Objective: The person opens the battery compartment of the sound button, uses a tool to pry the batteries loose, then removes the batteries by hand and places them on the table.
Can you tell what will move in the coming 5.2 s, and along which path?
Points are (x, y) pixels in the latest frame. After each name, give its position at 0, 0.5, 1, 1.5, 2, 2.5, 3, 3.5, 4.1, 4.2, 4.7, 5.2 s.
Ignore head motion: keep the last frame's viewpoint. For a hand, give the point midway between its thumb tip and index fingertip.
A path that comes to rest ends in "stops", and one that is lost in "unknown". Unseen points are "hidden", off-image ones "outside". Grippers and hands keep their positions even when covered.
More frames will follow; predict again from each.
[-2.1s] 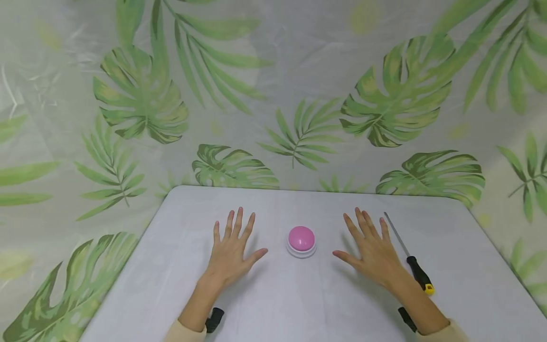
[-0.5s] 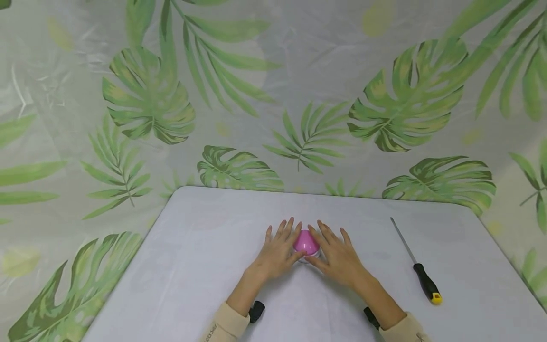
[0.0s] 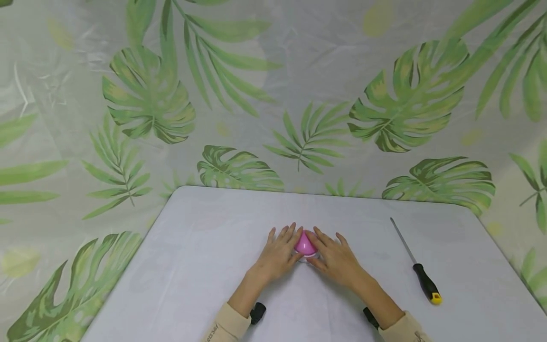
right hand: (311, 244) (312, 244) (311, 243) (317, 239) (319, 240) (319, 239) (320, 241) (318, 251) stops

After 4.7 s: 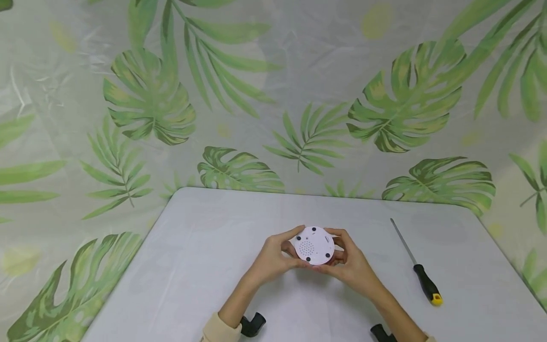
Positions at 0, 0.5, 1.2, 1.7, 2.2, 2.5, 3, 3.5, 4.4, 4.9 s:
white battery cover: (322, 242) (321, 250) (325, 250) (322, 254) (323, 250) (322, 252) (318, 251) (317, 250) (313, 254) (311, 259)

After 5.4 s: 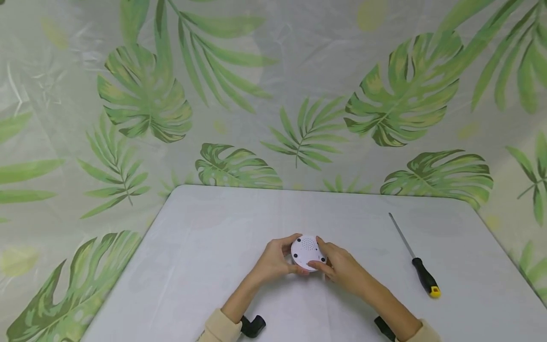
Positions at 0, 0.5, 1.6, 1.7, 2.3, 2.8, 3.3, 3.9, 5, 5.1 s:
white battery cover: (308, 259) (308, 258) (306, 259) (306, 259) (307, 261) (320, 256) (363, 214) (374, 208) (378, 212) (378, 212)
right hand: (315, 248) (314, 249) (312, 256) (312, 256) (314, 263) (322, 255) (363, 214) (382, 215) (420, 251) (419, 254)

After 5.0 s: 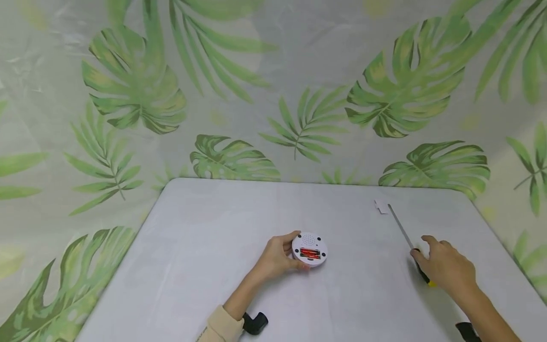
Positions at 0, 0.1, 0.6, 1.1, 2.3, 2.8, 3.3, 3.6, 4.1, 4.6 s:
pink and white sound button: (309, 250) (309, 249) (310, 249) (309, 249) (301, 243) stops
black and yellow screwdriver: (415, 253) (415, 251) (415, 251) (434, 234) (372, 236) (362, 230) (364, 231) (367, 232) (368, 243) (368, 246)
red battery: (309, 251) (309, 251) (310, 251) (310, 250) (302, 245) stops
red battery: (309, 256) (309, 255) (310, 254) (310, 255) (301, 249) stops
right hand: (420, 244) (419, 247) (421, 261) (441, 242) (389, 236) (375, 226) (377, 226) (380, 228) (383, 238) (384, 242)

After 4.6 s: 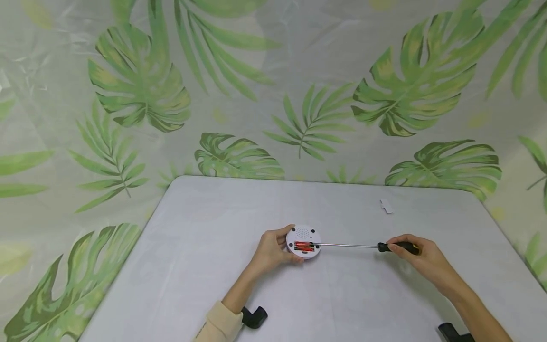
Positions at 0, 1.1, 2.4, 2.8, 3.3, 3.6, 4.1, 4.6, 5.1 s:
black and yellow screwdriver: (373, 247) (379, 244) (363, 237) (371, 239) (373, 250) (373, 253) (374, 256) stops
right hand: (390, 243) (397, 240) (376, 233) (385, 236) (389, 244) (388, 250) (389, 254) stops

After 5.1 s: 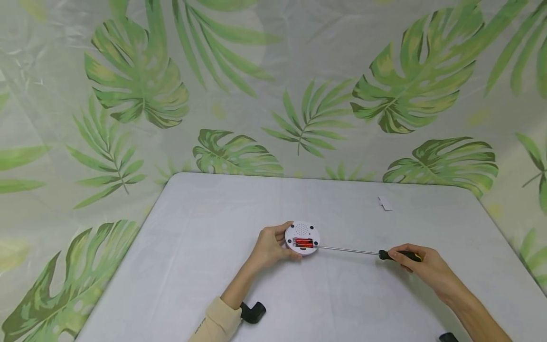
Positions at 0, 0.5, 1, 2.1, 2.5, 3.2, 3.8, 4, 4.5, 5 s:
black and yellow screwdriver: (375, 253) (400, 238) (437, 226) (418, 247) stops
right hand: (391, 252) (413, 241) (446, 233) (423, 253) (423, 248) (320, 234) (314, 241) (315, 241) (315, 242) (321, 242)

